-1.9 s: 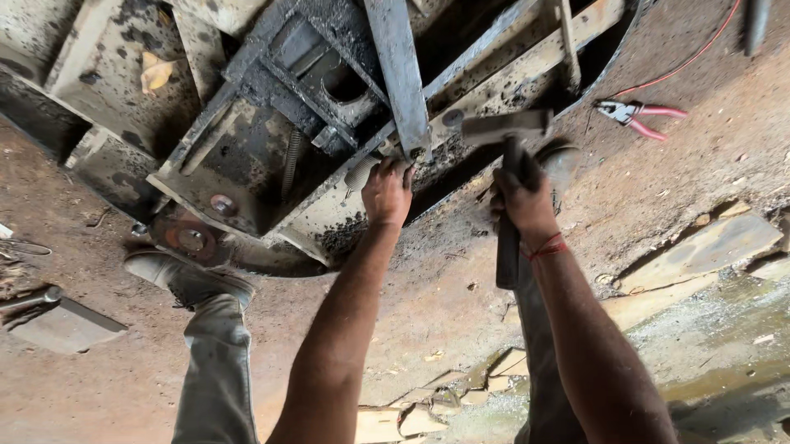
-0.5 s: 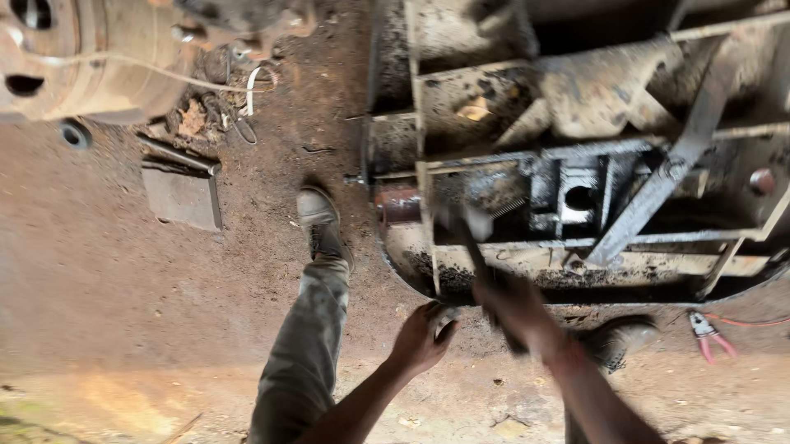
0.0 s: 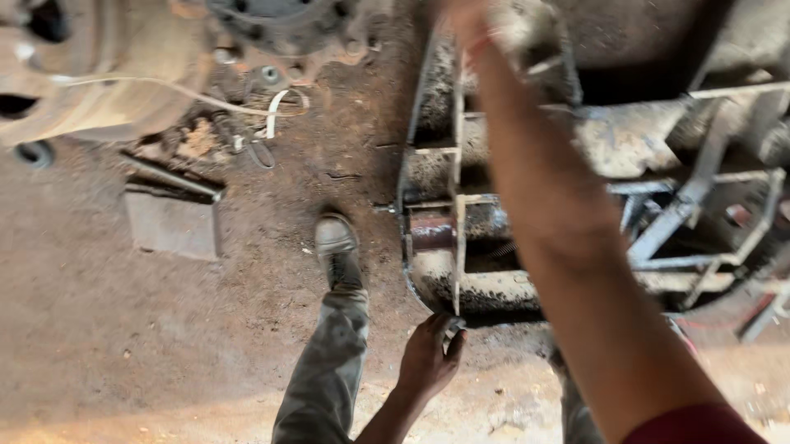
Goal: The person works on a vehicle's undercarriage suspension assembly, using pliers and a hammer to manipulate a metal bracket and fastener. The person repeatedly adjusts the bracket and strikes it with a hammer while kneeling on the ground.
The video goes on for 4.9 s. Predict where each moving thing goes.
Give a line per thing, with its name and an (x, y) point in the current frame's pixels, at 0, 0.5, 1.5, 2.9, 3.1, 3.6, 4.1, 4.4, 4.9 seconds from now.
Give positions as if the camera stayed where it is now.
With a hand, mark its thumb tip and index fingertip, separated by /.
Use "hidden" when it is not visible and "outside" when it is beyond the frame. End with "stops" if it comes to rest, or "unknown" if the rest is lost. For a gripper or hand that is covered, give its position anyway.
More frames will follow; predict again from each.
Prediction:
red-handled pliers: (678, 331) (678, 331) (678, 331) (638, 342) (598, 309) (601, 301) (600, 299) (605, 307) (589, 303)
small metal fastener: (452, 328) (420, 342) (579, 397) hidden hidden hidden hidden hidden hidden
left hand: (465, 335)/(460, 326) (436, 343)/(434, 333) (592, 397)/(587, 391) (607, 284)/(610, 286) (598, 275)/(596, 275) (591, 270)/(598, 279) (591, 270)/(602, 272) (609, 286)/(623, 279) (603, 277)/(598, 283)
right hand: (425, 25)/(432, 13) (504, 370)/(495, 363) (702, 381)/(702, 369) (641, 348)/(633, 340) (611, 328)/(604, 325) (604, 312)/(600, 314) (601, 315)/(602, 324) (602, 316)/(600, 323) (581, 316)/(582, 319)

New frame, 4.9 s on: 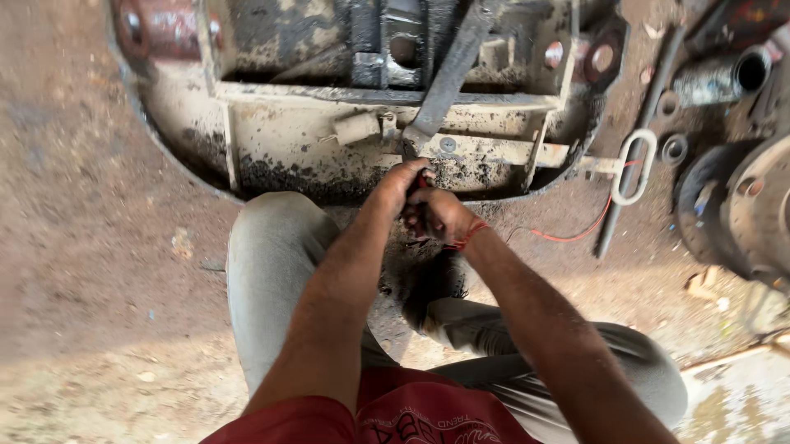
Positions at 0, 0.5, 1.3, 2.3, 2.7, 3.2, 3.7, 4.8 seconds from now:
red-handled pliers: (418, 185) (392, 213) (471, 143) (489, 182) (467, 145) (454, 135) (453, 139) (517, 187)
left hand: (435, 158)/(433, 172) (416, 172)/(411, 184) (451, 137)/(463, 147) (477, 188)/(475, 179) (456, 176)/(455, 176) (453, 167)/(435, 157) (453, 158)/(458, 160) (523, 169)/(530, 189)
right hand: (409, 199)/(410, 205) (386, 208)/(388, 218) (488, 160)/(490, 156) (491, 205)/(494, 209) (487, 160)/(495, 163) (476, 145)/(481, 143) (475, 160)/(476, 151) (529, 210)/(519, 207)

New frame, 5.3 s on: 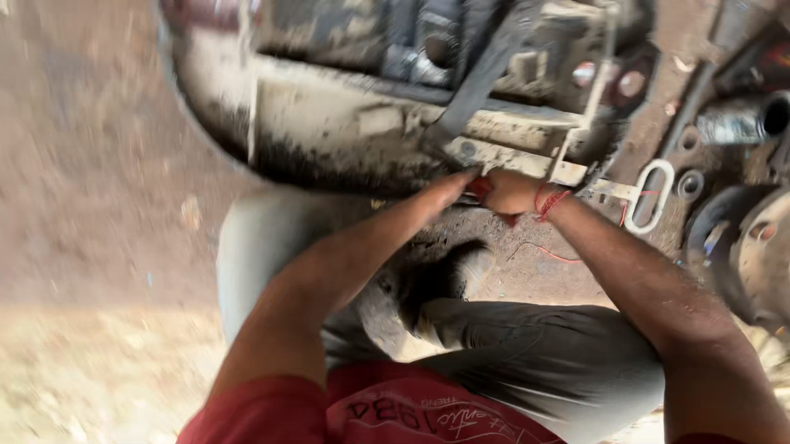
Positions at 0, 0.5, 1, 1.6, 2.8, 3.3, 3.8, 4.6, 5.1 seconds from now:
red-handled pliers: (476, 184) (474, 149) (478, 149) (482, 154) (466, 167) (475, 170) (475, 157) (481, 160) (472, 169)
left hand: (478, 162)/(484, 186) (473, 144)/(486, 140) (475, 134)/(490, 149) (481, 147)/(490, 153) (478, 150)/(481, 153) (482, 148)/(480, 150) (481, 138)/(491, 145) (480, 141)/(490, 145) (484, 150)/(487, 149)
right hand: (491, 202)/(492, 206) (480, 175)/(482, 158) (489, 167)/(496, 160) (496, 176)/(497, 169) (473, 189)/(473, 192) (489, 189)/(480, 185) (487, 179)/(486, 170) (491, 186)/(493, 176) (479, 197)/(487, 196)

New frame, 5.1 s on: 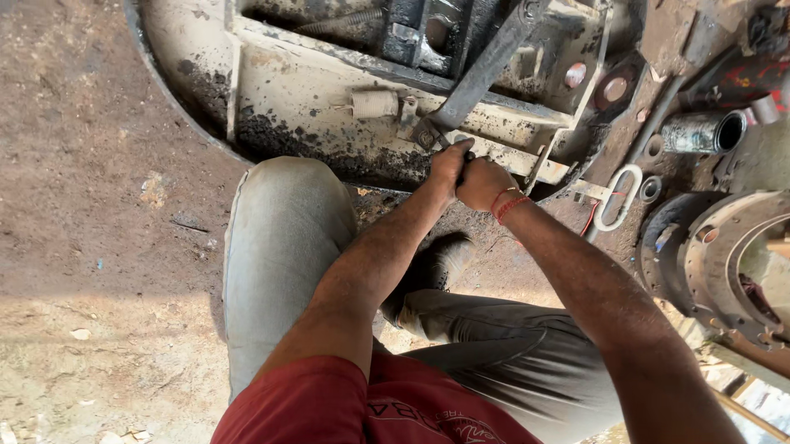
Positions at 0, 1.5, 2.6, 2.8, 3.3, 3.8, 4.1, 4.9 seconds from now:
red-handled pliers: (458, 160) (454, 171) (449, 170) (442, 173) (456, 161) (454, 168) (441, 184) (480, 139)
left hand: (472, 142)/(473, 141) (468, 147)/(466, 146) (462, 158)/(454, 165) (461, 158)/(459, 167) (471, 139)/(474, 149) (469, 152)/(469, 152) (462, 172)/(452, 169) (474, 114)/(493, 139)
right hand: (465, 189)/(472, 188) (454, 190)/(457, 183) (450, 201)/(451, 210) (448, 200)/(449, 205) (463, 182)/(461, 191) (461, 190)/(460, 198) (445, 199)/(440, 209) (482, 151)/(497, 167)

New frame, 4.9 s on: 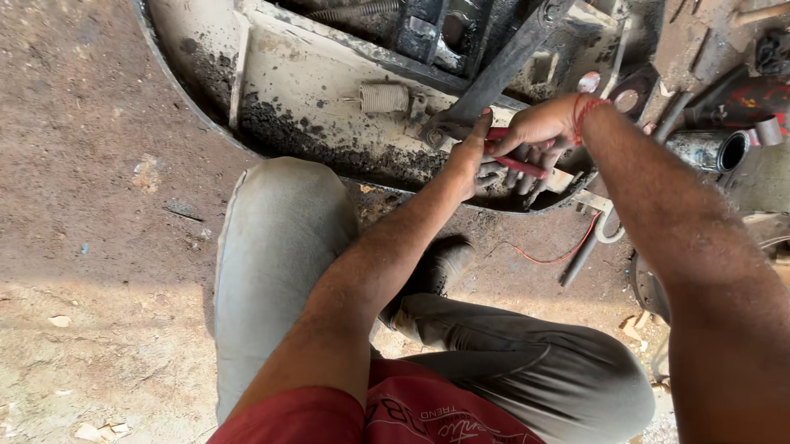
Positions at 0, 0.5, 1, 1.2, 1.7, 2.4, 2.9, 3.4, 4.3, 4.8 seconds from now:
red-handled pliers: (489, 142) (487, 111) (488, 104) (489, 103) (490, 120) (489, 161) (494, 157) (482, 147) (468, 164) (478, 194)
left hand: (484, 116)/(500, 142) (474, 91)/(507, 115) (473, 84)/(512, 108) (470, 87)/(509, 107) (482, 102)/(511, 118) (494, 137)/(502, 146) (512, 169)/(505, 186) (437, 266)/(433, 264) (431, 268)/(441, 259) (451, 216)/(440, 219)
right hand: (492, 154)/(504, 171) (496, 116)/(519, 104) (515, 92)/(497, 61) (516, 90)/(518, 70) (510, 115)/(518, 96) (508, 172)/(512, 151) (505, 186)/(503, 184) (474, 170)/(480, 167) (473, 176)/(480, 180) (483, 207)/(481, 220)

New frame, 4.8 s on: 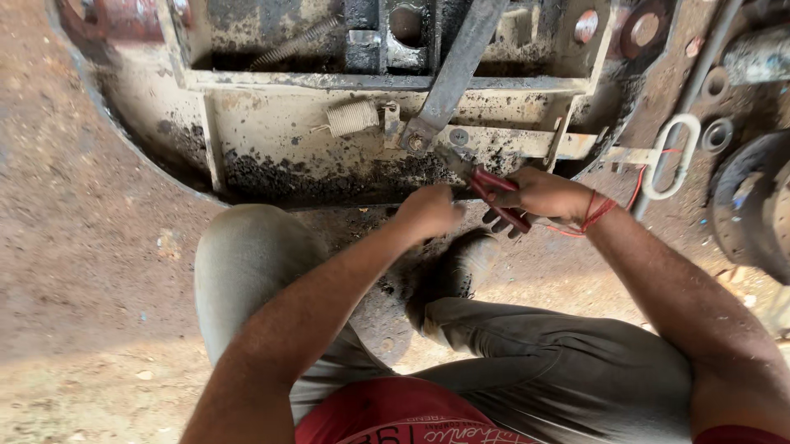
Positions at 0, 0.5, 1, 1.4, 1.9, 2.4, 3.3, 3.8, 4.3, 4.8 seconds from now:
red-handled pliers: (481, 185) (473, 167) (471, 153) (460, 179) (429, 189) (492, 159) (467, 129) (451, 146) (452, 153) (452, 145)
small metal fastener: hidden hidden hidden hidden hidden (476, 221) (455, 251) (457, 258) (459, 256) (466, 253)
left hand: (459, 213)/(450, 218) (463, 156)/(469, 174) (454, 140)/(470, 159) (470, 155)/(481, 175) (445, 181)/(440, 192) (497, 226)/(484, 229) (459, 263)/(452, 252) (459, 271)/(453, 255) (456, 271)/(455, 255) (463, 266)/(460, 255)
right hand: (488, 199)/(492, 210) (482, 180)/(485, 189) (483, 165)/(487, 184) (461, 195)/(460, 207) (421, 209)/(420, 209) (497, 183)/(499, 176) (463, 154)/(465, 142) (469, 172)/(469, 152) (470, 173)/(474, 153) (471, 174)/(476, 163)

